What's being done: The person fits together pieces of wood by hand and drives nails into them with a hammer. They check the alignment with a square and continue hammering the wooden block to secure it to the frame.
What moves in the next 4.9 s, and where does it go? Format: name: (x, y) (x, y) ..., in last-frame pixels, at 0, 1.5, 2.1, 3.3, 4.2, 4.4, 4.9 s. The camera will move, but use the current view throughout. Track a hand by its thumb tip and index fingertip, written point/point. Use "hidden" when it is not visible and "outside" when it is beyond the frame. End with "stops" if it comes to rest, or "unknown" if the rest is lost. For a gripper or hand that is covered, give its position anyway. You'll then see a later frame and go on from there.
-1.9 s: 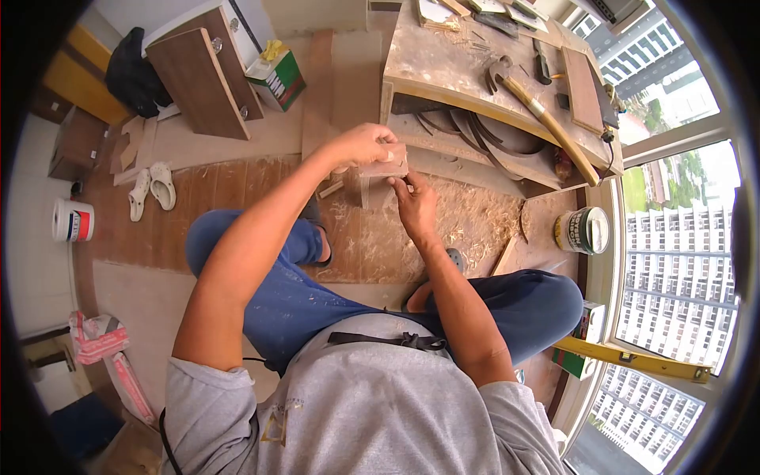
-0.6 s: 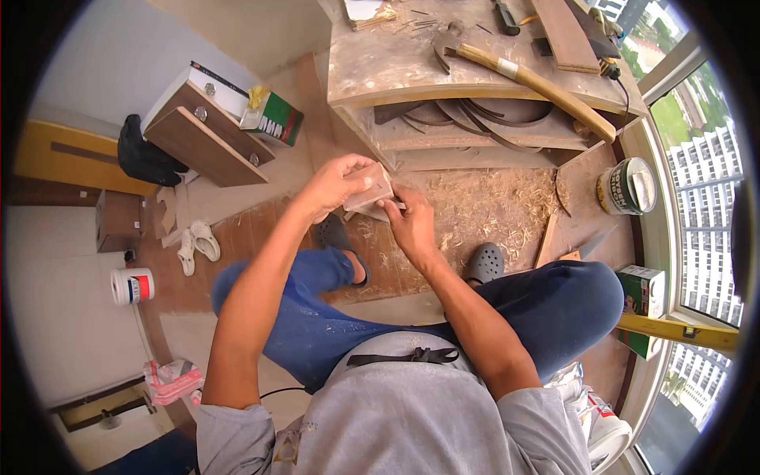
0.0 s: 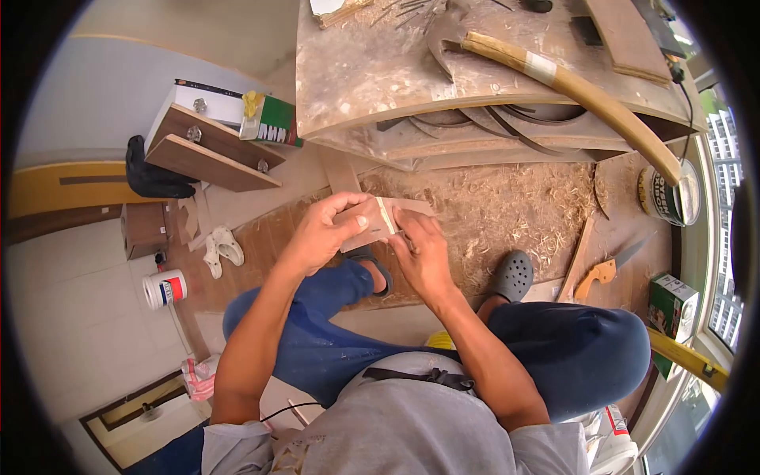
claw hammer with wooden handle: (556, 77) (556, 77) (545, 73) (421, 245) (427, 237) (404, 263) (490, 262)
long U-shaped plywood frame: (398, 221) (383, 244) (381, 247) (373, 252) (372, 250) (376, 249) (383, 246)
small plywood end block: (366, 222) (366, 218) (369, 215) (367, 218) (367, 216) (373, 213) (385, 213)
left hand: (365, 217)/(372, 198) (365, 214)/(362, 180) (363, 218)/(335, 189) (365, 217)/(349, 197) (362, 209)/(345, 195) (367, 211)/(351, 198) (337, 235)/(353, 208)
right hand: (391, 235)/(396, 207) (414, 227)/(416, 206) (542, 83)/(543, 55) (424, 286)/(427, 265) (427, 280)/(435, 266) (386, 318)/(392, 293) (464, 284)/(465, 273)

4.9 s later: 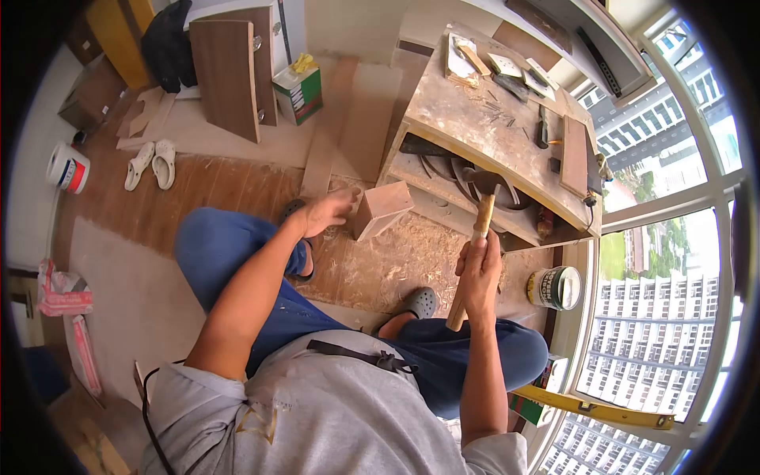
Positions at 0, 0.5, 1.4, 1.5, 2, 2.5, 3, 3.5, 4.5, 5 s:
claw hammer with wooden handle: (479, 237) (493, 247) (541, 244) (555, 248) (540, 249) (515, 250) (536, 257) (583, 200) (520, 151) (495, 132)
long U-shaped plywood frame: (370, 222) (386, 210) (400, 192) (397, 195) (379, 201) (363, 186) (380, 200) (419, 214) (356, 156) (384, 150)
small plywood end block: (388, 199) (437, 199) (519, 225) (518, 232) (514, 249) (496, 247) (504, 254) (525, 215) (361, 43) (382, 43)
left hand: (354, 192)/(354, 186) (418, 240)/(407, 217) (460, 234)/(456, 232) (461, 241)/(456, 237) (446, 248)/(452, 245) (431, 244)/(437, 239) (440, 253)/(439, 251) (470, 254)/(466, 242) (352, 111)/(357, 99) (373, 113)/(392, 112)
right hand: (478, 233)/(471, 234) (492, 241)/(484, 241) (528, 241)/(531, 227) (537, 252)/(542, 227) (520, 238)/(525, 235) (504, 237)/(504, 238) (508, 255)/(519, 246) (531, 211)/(555, 188) (507, 149)/(508, 139) (529, 133)/(537, 134)

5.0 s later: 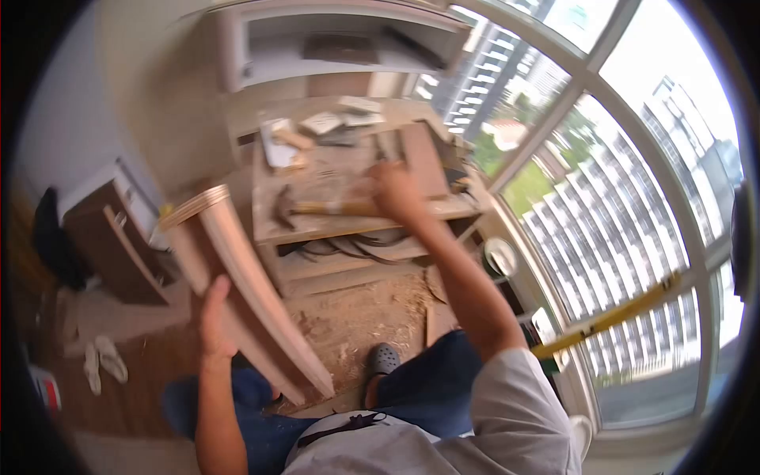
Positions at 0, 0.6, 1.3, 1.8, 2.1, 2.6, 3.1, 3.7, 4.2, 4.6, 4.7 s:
claw hammer with wooden handle: (338, 208) (338, 208) (338, 208) (338, 208) (338, 208) (338, 208) (338, 208) (338, 208) (338, 208) (325, 216) (322, 212)
long U-shaped plywood frame: (249, 297) (268, 290) (324, 333) (307, 353) (315, 354) (318, 352) (319, 358) (296, 315) (279, 304) (257, 315) (254, 313)
small plywood end block: (194, 207) (253, 196) (386, 334) (383, 356) (382, 359) (380, 346) (380, 358) (324, 280) (289, 256) (259, 263) (255, 264)
steel try square with black handle: (452, 164) (463, 135) (311, 274) (250, 373) (237, 377) (221, 353) (225, 366) (473, 152) (453, 161) (422, 194) (422, 194)
left hand: (221, 275)/(237, 258) (262, 269)/(243, 256) (293, 320)/(308, 286) (305, 333)/(313, 306) (295, 332)/(306, 304) (291, 334)/(299, 304) (295, 337)/(304, 305) (292, 312)/(283, 283) (270, 284)/(257, 275) (246, 293)/(235, 285) (242, 293)/(232, 285)
right hand: (364, 182)/(373, 176) (491, 147)/(489, 152) (401, 198)/(388, 204) (348, 265)/(335, 273) (344, 261)/(328, 273) (346, 255)/(333, 265) (345, 266)/(333, 275) (490, 170)/(495, 167) (475, 152)/(483, 152) (336, 207)/(337, 195) (337, 204)/(339, 192)

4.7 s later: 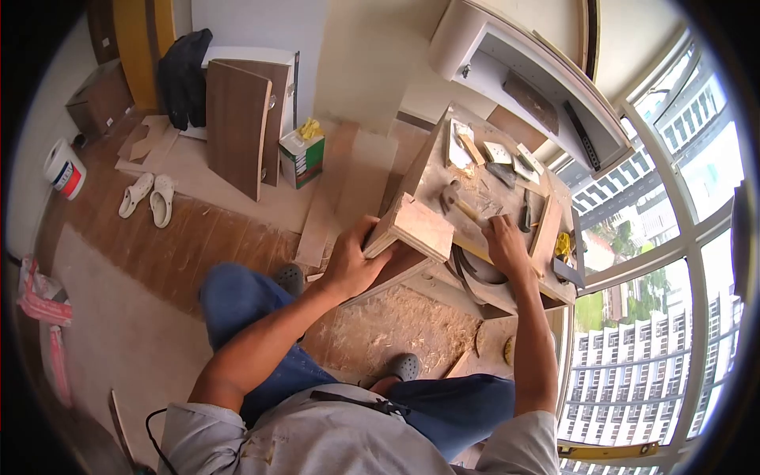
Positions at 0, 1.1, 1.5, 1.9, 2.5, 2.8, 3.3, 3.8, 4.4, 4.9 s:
claw hammer with wooden handle: (481, 223) (562, 269) (544, 261) (490, 258) (525, 243) (511, 243) (533, 269) (537, 281) (535, 297) (543, 311)
long U-shaped plywood frame: (389, 261) (385, 261) (383, 265) (385, 271) (389, 269) (390, 272) (374, 261) (400, 272) (381, 271) (388, 281)
small plywood end block: (422, 226) (412, 225) (407, 226) (413, 231) (414, 231) (409, 233) (386, 205) (426, 240) (408, 215) (413, 217)
left hand: (392, 239)/(387, 227) (386, 242)/(378, 226) (386, 241)/(377, 229) (388, 245)/(380, 234) (391, 247)/(381, 231) (390, 246)/(383, 232) (375, 225)/(369, 215) (397, 250)/(390, 234) (388, 232)/(377, 222) (397, 238)/(382, 231)
right hand: (487, 225)/(492, 217) (569, 266)/(545, 244) (550, 254)/(541, 230) (508, 260)/(511, 233) (519, 254)/(521, 223) (519, 256)/(528, 221) (541, 261)/(536, 243) (517, 270)/(525, 235) (538, 277)/(539, 262) (529, 297)/(532, 292)

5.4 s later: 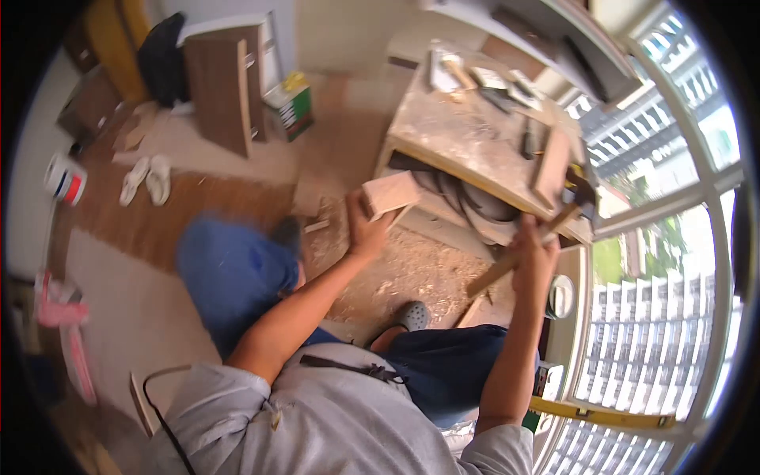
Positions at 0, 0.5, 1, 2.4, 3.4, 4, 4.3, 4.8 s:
claw hammer with wooden handle: (540, 237) (509, 135) (488, 120) (479, 112) (398, 268) (421, 268) (421, 269) (404, 264)
long U-shaped plywood frame: (386, 216) (362, 220) (360, 227) stops
small plywood end block: (391, 194) (371, 203) (361, 207) stops
left hand: (395, 204)/(371, 190) (376, 210)/(355, 196) (369, 223)/(344, 193) (328, 254)/(314, 229) (364, 275)/(372, 260) (348, 205)/(346, 207) stops
right hand: (526, 212)/(526, 213) (501, 136)/(507, 142) (486, 128)/(492, 135) (477, 116)/(481, 119) (378, 273)/(377, 272) (402, 259)/(405, 262) (400, 262)/(404, 266) (387, 260)/(394, 252)

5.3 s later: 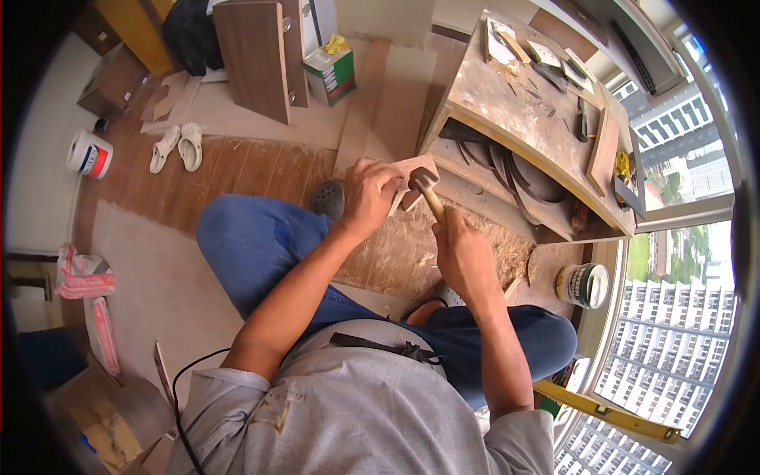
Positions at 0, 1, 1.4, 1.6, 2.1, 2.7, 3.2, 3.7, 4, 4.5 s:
claw hammer with wooden handle: (441, 214) (436, 205) (441, 210) (433, 206) (427, 190) (540, 156) (536, 117) (535, 67) stops
long U-shaped plywood frame: (405, 196) (407, 196) (402, 196) (408, 193) (412, 196) (405, 196) (412, 201) (425, 212) (447, 233) (452, 242)
small plywood end block: (411, 170) (408, 176) (410, 175) (412, 176) (415, 177) (412, 165) (456, 93) (499, 110) (528, 140) (536, 154)
left hand: (396, 178)/(398, 173) (399, 177)/(398, 173) (396, 195)/(382, 166) (409, 193)/(386, 155) (412, 188)/(403, 166) (414, 179)/(406, 158) (436, 120)/(438, 112) (488, 131)/(477, 123) (516, 156)/(489, 152) (525, 175)/(499, 163)
right hand: (440, 224)/(448, 218) (438, 218)/(445, 210) (442, 216)/(447, 211) (440, 210)/(445, 200) (431, 207)/(438, 190) (527, 169)/(540, 152) (531, 121)/(536, 104) (517, 104)/(498, 92) (537, 146)/(530, 126) (545, 157)/(539, 142)

